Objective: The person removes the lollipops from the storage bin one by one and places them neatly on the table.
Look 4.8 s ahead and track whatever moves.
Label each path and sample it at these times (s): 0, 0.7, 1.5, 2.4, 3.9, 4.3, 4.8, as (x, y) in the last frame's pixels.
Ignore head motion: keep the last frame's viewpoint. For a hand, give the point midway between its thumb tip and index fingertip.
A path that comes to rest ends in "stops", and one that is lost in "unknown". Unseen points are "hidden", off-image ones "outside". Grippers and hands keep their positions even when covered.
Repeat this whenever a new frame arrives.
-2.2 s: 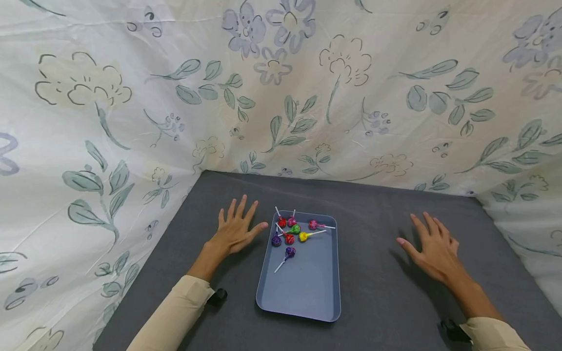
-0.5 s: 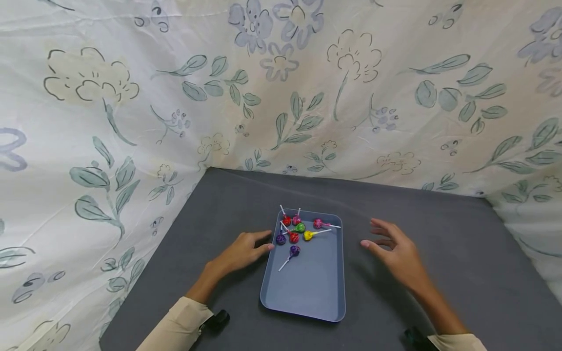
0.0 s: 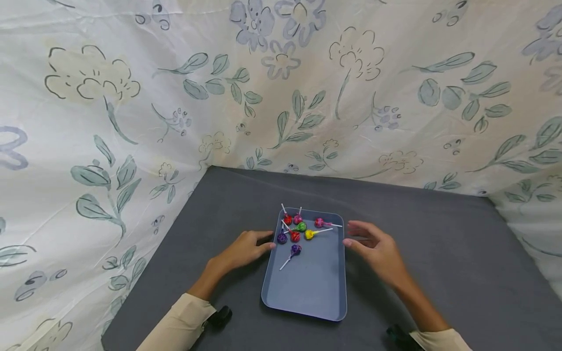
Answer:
right hand: (349, 233) (323, 232) (311, 229) (302, 228) (296, 249) (296, 249) (301, 243)

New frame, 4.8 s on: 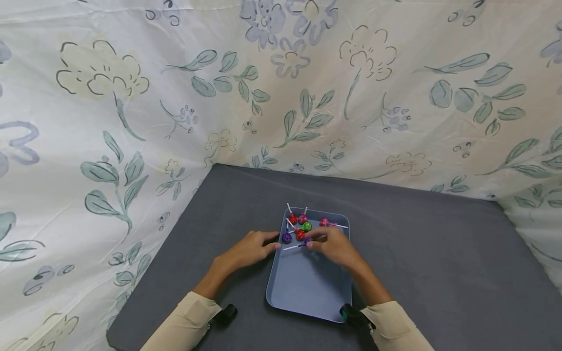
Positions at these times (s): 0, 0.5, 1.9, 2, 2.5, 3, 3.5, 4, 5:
purple lollipop: (307, 243) (320, 237) (369, 241) (373, 242) (386, 242) (392, 243) (395, 245) (396, 244) (390, 240)
right hand: (308, 242) (321, 237) (371, 240) (375, 240) (388, 240) (395, 241) (400, 244) (400, 243) (402, 239)

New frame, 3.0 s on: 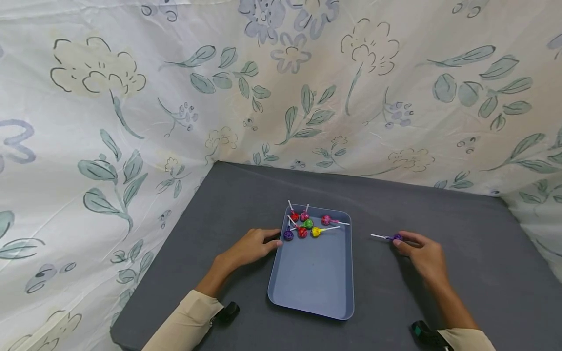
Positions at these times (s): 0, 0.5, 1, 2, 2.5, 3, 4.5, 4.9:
right hand: (398, 237) (403, 240) (403, 238) (406, 235) (398, 229) (385, 225) (349, 218) (341, 215)

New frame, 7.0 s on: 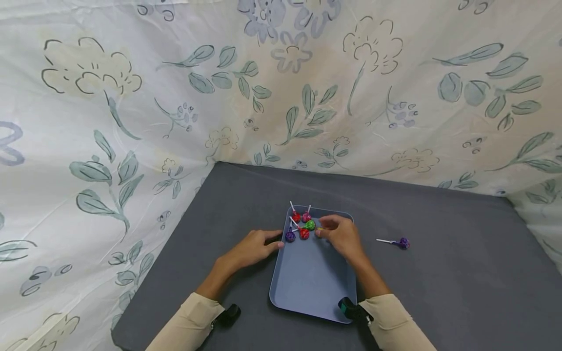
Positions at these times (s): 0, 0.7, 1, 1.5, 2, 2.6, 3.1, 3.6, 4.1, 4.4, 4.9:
yellow lollipop: (318, 232) (319, 235) (318, 232) (325, 227) (331, 229) (348, 232) (364, 235) (377, 240) (388, 244) (393, 247) (401, 251)
right hand: (321, 227) (318, 236) (318, 233) (324, 226) (331, 226) (347, 230) (363, 233) (376, 238) (389, 243) (394, 247) (403, 251)

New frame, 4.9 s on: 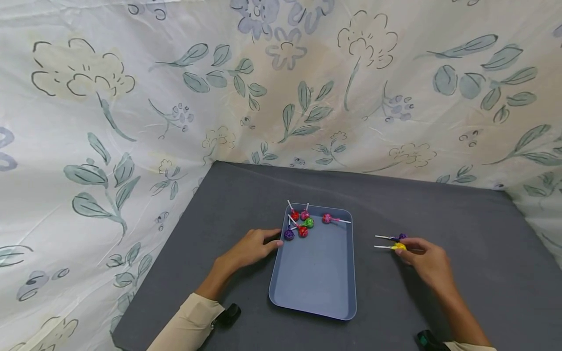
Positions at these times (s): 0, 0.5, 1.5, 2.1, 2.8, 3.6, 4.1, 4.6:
right hand: (401, 247) (408, 252) (408, 251) (406, 242) (385, 233) (364, 223) (356, 219) (349, 216)

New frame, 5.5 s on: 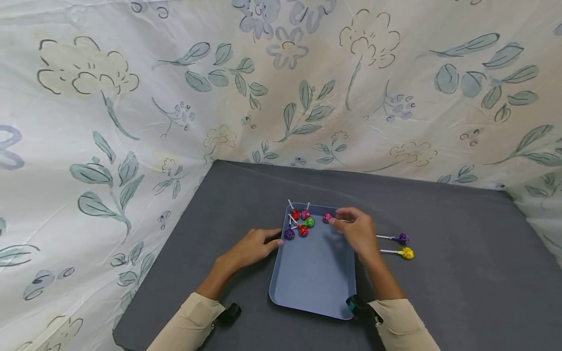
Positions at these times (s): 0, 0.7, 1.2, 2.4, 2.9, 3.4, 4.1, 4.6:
pink lollipop: (328, 218) (328, 218) (327, 218) (321, 224) (327, 217) (335, 215) (348, 220) (369, 227)
right hand: (336, 216) (332, 214) (330, 215) (322, 225) (328, 216) (333, 214) (348, 218) (369, 224)

